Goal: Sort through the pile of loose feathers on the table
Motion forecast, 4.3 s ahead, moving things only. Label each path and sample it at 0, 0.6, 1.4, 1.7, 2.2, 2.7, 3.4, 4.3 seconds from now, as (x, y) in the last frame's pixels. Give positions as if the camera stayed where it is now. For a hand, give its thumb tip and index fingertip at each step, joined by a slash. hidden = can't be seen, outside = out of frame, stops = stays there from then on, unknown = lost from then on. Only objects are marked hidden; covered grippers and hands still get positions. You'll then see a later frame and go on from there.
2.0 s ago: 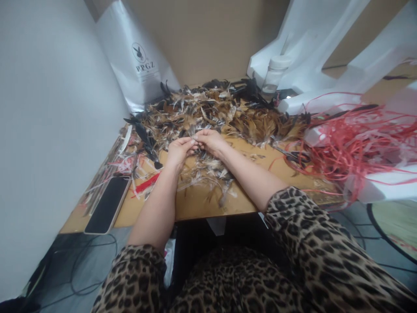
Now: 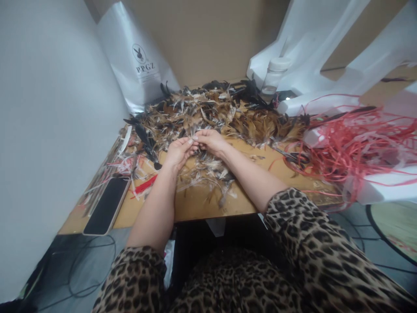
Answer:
small bunch of brown and black feathers: (191, 128) (191, 127) (195, 132) (199, 139) (198, 141) (195, 129) (193, 129) (182, 126)
left hand: (195, 141)/(195, 142) (195, 141)/(195, 140) (200, 147)/(200, 148) (204, 153)/(206, 154) (200, 148)/(201, 151) (195, 144)/(197, 144) (196, 144)/(197, 144) (190, 138)/(189, 137)
right hand: (193, 138)/(196, 139) (193, 137)/(198, 137) (194, 141)/(201, 144) (202, 130)/(209, 132) (196, 136)/(207, 137) (194, 137)/(203, 139) (190, 137)/(198, 141) (192, 141)/(191, 142)

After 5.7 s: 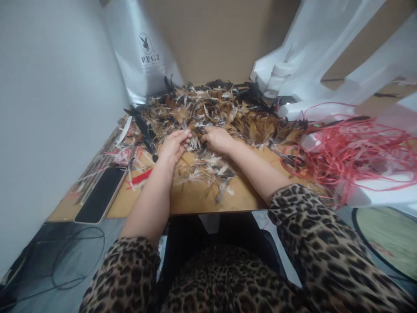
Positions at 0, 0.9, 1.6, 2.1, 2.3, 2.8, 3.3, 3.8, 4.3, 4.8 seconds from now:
small bunch of brown and black feathers: (183, 120) (191, 119) (177, 117) (187, 120) (192, 121) (199, 124) (182, 118) (185, 118) (186, 117) (194, 122)
left hand: (191, 133)/(189, 132) (194, 133)/(190, 132) (185, 127)/(184, 127) (195, 133)/(195, 132) (198, 135)/(198, 135) (203, 140)/(203, 141) (190, 129)/(189, 132) (192, 131)/(191, 132) (193, 130)/(192, 131) (197, 134)/(194, 135)
right hand: (208, 142)/(204, 142) (210, 137)/(208, 138) (201, 134)/(202, 132) (203, 125)/(209, 129) (204, 126)/(211, 130) (201, 132)/(205, 136) (209, 137)/(208, 137) (208, 137)/(208, 138) (206, 133)/(208, 130) (206, 137)/(203, 135)

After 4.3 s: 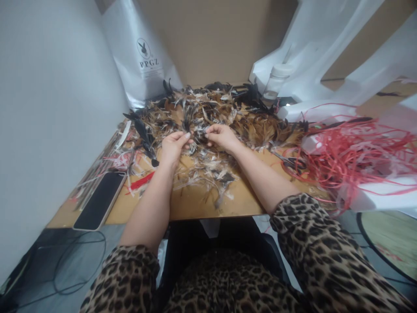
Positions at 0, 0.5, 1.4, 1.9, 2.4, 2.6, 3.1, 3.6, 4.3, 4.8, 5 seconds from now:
small bunch of brown and black feathers: (184, 122) (192, 126) (196, 131) (191, 126) (196, 128) (190, 125) (188, 126) (197, 131) (191, 125) (195, 125) (189, 124)
left hand: (191, 135)/(190, 136) (195, 138)/(192, 139) (198, 143)/(196, 145) (193, 137)/(193, 138) (200, 141)/(199, 143) (194, 137)/(194, 139) (193, 139)/(192, 140) (198, 144)/(198, 143) (193, 137)/(192, 136) (201, 141)/(200, 141) (196, 139)/(196, 139)
right hand: (205, 137)/(207, 134) (205, 141)/(202, 139) (205, 139)/(202, 138) (199, 135)/(200, 133) (199, 136)/(201, 139) (202, 137)/(201, 137) (206, 139)/(203, 140) (205, 135)/(202, 135) (210, 123)/(209, 124) (197, 133)/(200, 134) (198, 134)/(198, 130)

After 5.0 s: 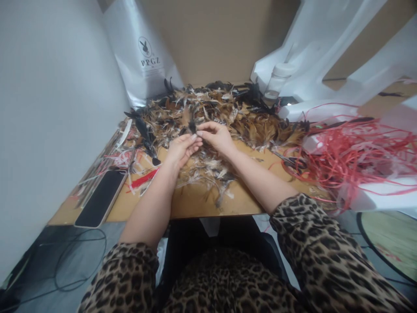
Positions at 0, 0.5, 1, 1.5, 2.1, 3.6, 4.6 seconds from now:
small bunch of brown and black feathers: (190, 123) (190, 126) (178, 121) (180, 122) (192, 128) stops
left hand: (197, 137)/(197, 137) (196, 139)/(196, 136) (187, 133)/(188, 133) (187, 135)/(187, 134) (197, 141)/(195, 142) stops
right hand: (199, 133)/(199, 129) (198, 139)/(199, 134) (202, 139)/(203, 136) (208, 138)/(206, 138) (206, 141)/(204, 140) (205, 136)/(205, 136) (199, 133)/(201, 136)

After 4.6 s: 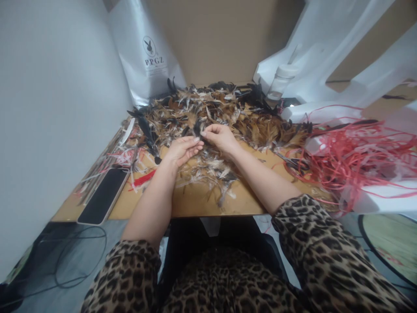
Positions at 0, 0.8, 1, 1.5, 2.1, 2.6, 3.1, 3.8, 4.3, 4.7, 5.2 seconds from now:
small bunch of brown and black feathers: (196, 127) (183, 122) (187, 124) (192, 124) (192, 123) (195, 125) (198, 125) (202, 124) (190, 123) (187, 122) (185, 121)
left hand: (199, 141)/(200, 141) (191, 134)/(190, 135) (193, 136)/(193, 136) (196, 139)/(196, 138) (197, 136)/(196, 138) (199, 138)/(199, 139) (201, 139)/(201, 138) (203, 140)/(204, 140) (196, 134)/(197, 136) (194, 133)/(194, 134) (193, 133)/(192, 133)
right hand: (202, 133)/(205, 136) (205, 139)/(203, 137) (204, 137)/(203, 137) (206, 136)/(202, 135) (207, 128)/(206, 132) (205, 129)/(208, 134) (203, 131)/(205, 133) (201, 132)/(204, 136) (207, 136)/(208, 138) (217, 151)/(217, 152) (212, 135)/(213, 137)

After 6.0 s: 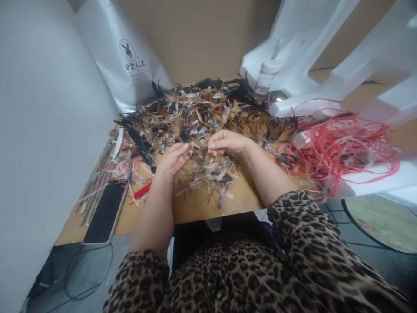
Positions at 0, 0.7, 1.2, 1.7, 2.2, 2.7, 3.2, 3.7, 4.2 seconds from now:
small bunch of brown and black feathers: (182, 134) (184, 134) (189, 135) (191, 134) (192, 135) (182, 132) (181, 132) (189, 135) (188, 133)
left hand: (190, 148)/(188, 147) (191, 146)/(191, 145) (195, 148)/(195, 146) (197, 148)/(197, 148) (197, 147)/(197, 148) (190, 143)/(189, 144) (190, 143)/(189, 143) (195, 149)/(193, 148) (194, 147)/(195, 146)
right hand: (209, 147)/(210, 150) (205, 140)/(206, 142) (197, 142)/(197, 142) (197, 143)/(198, 143) (198, 143)/(197, 142) (205, 160)/(200, 159) (204, 150)/(203, 150) (210, 136)/(211, 137) (206, 136)/(204, 137)

